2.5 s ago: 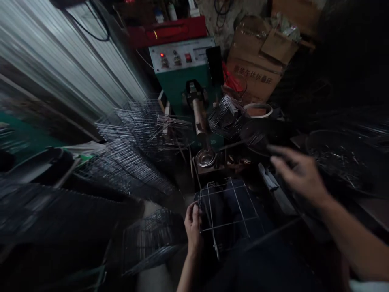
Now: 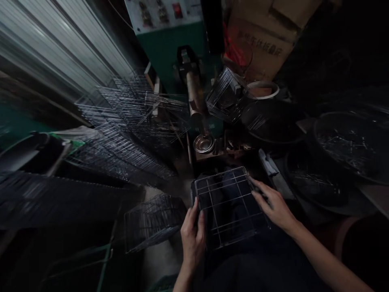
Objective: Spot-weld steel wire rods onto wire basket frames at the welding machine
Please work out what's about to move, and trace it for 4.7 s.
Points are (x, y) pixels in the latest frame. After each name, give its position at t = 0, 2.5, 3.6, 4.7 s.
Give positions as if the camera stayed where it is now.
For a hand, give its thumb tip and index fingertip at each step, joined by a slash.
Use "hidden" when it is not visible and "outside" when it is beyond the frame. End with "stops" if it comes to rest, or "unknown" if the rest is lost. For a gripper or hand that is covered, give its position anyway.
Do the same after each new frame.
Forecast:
wire grid basket frame: (228, 207) (239, 194) (231, 207) (229, 218)
rectangular wire rim: (230, 208) (301, 119) (232, 208) (230, 219)
left hand: (202, 212)/(198, 198) (224, 197)/(199, 171) (201, 217)/(198, 204) (203, 197)/(196, 168)
right hand: (254, 193)/(248, 177) (349, 118)/(342, 122) (257, 197)/(249, 185) (264, 218)/(254, 192)

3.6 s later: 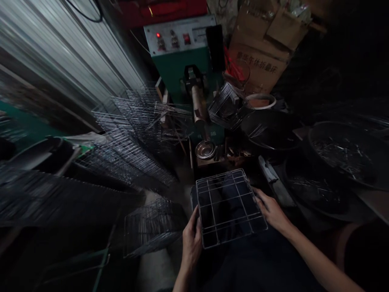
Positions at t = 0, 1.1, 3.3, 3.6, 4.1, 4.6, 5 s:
wire grid basket frame: (230, 207) (228, 214) (237, 185) (214, 164) (200, 166) (197, 161) (194, 157)
rectangular wire rim: (231, 208) (228, 216) hidden hidden hidden hidden hidden
bunch of short steel rods: hidden hidden (350, 157) (279, 155) (237, 162) (218, 161) (214, 156)
left hand: (201, 216)/(198, 205) (204, 194)/(198, 168) (227, 187)/(223, 168) (217, 174)/(216, 156) (204, 174)/(203, 158) (200, 172)/(199, 156) (198, 168)/(197, 151)
right hand: (255, 197)/(247, 186) (261, 217)/(252, 193) (342, 155)/(349, 159) (280, 157)/(268, 155) (226, 163)/(223, 164) (218, 166)/(210, 158) (212, 159)/(205, 153)

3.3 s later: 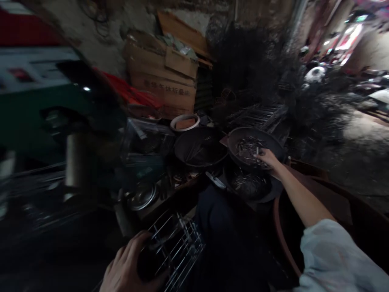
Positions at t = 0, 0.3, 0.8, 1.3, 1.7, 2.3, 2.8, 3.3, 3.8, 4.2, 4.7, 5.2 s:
wire grid basket frame: (173, 247) (131, 242) (118, 253) (106, 251) (100, 248) (103, 248) (101, 247) (105, 239) (118, 245) (140, 240) (146, 240) (142, 247)
bunch of short steel rods: (257, 153) (199, 192) (162, 220) (138, 231) (131, 226) (130, 223) (129, 225) (136, 224) (159, 220) (172, 221) (177, 212) (171, 220)
left hand: (161, 261)/(150, 234) (143, 250)/(133, 226) (127, 258)/(118, 234) (119, 261)/(111, 236) (114, 254)/(105, 229) (113, 244)/(101, 223) (110, 247)/(101, 222) (114, 248)/(106, 224) (136, 253)/(124, 230) (159, 248)/(147, 228) (159, 248)/(149, 226) (139, 230)/(140, 222)
right hand: (253, 154)/(257, 155) (198, 197)/(193, 193) (147, 231)/(145, 233) (143, 235)/(121, 237) (131, 231)/(112, 232) (125, 226)/(112, 226) (125, 228)/(108, 229) (136, 228)/(119, 228) (148, 224)/(154, 228) (162, 226)/(167, 231) (171, 216)/(177, 219) (162, 225)/(167, 228)

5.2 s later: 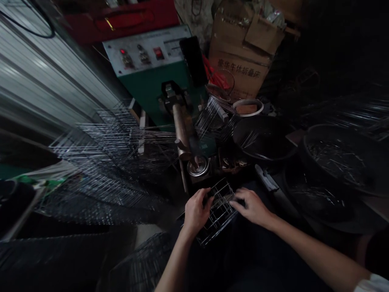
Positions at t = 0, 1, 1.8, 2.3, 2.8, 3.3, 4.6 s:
wire grid basket frame: (214, 211) (216, 210) (216, 209) (214, 212) (215, 209) (214, 208) (201, 197)
bunch of short steel rods: (238, 200) (239, 198) (240, 196) (235, 204) (241, 198) (243, 206) (215, 196)
left hand: (212, 196)/(211, 189) (212, 198)/(212, 191) (212, 197)/(211, 192) (212, 197)/(211, 192) (227, 217)/(216, 196) (222, 220)/(216, 197) (202, 211)/(197, 187)
right hand: (231, 201)/(234, 206) (235, 199)/(238, 203) (235, 199)/(238, 202) (231, 201)/(234, 204) (237, 201)/(236, 200) (241, 210)/(231, 201) (215, 202)/(204, 201)

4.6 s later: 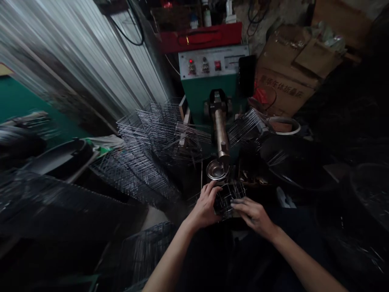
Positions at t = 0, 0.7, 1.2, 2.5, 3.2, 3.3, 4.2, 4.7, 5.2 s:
wire grid basket frame: (225, 201) (221, 198) (220, 199) (217, 190) (215, 181) (216, 180) (213, 180) (225, 193) (247, 196)
bunch of short steel rods: (241, 205) (239, 195) (238, 194) (236, 183) (235, 176) (236, 175) (296, 214) (259, 204) (247, 209)
left hand: (222, 215)/(222, 190) (219, 202)/(222, 178) (219, 201)/(222, 177) (214, 186)/(219, 167) (211, 177)/(218, 163) (211, 177)/(218, 163) (201, 194)/(189, 174) (213, 211)/(199, 186) (236, 209)/(226, 190)
right hand: (239, 211)/(230, 206) (233, 196)/(227, 192) (232, 195)/(227, 192) (230, 182)/(228, 181) (229, 175)/(228, 176) (229, 174)/(228, 176) (291, 214)/(287, 214) (249, 207)/(251, 207) (242, 209)/(238, 210)

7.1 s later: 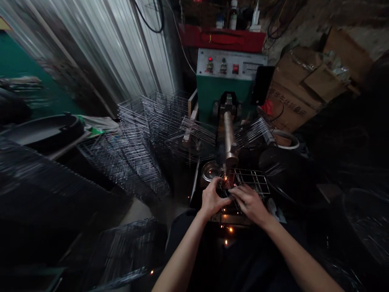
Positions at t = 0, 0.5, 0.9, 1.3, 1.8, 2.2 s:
wire grid basket frame: (242, 189) (238, 185) (236, 182) (234, 180) (230, 179) (236, 176)
bunch of short steel rods: (237, 195) (239, 189) (236, 181) (235, 179) (251, 188) (247, 217)
left hand: (230, 198)/(223, 180) (228, 188)/(222, 174) (227, 184)/(219, 169) (226, 182)/(219, 167) (219, 197)/(208, 169) (223, 194)/(213, 170)
right hand: (235, 195)/(226, 193) (232, 184)/(232, 183) (233, 178)/(232, 180) (232, 176)/(231, 179) (245, 188)/(241, 188) (241, 215)/(238, 217)

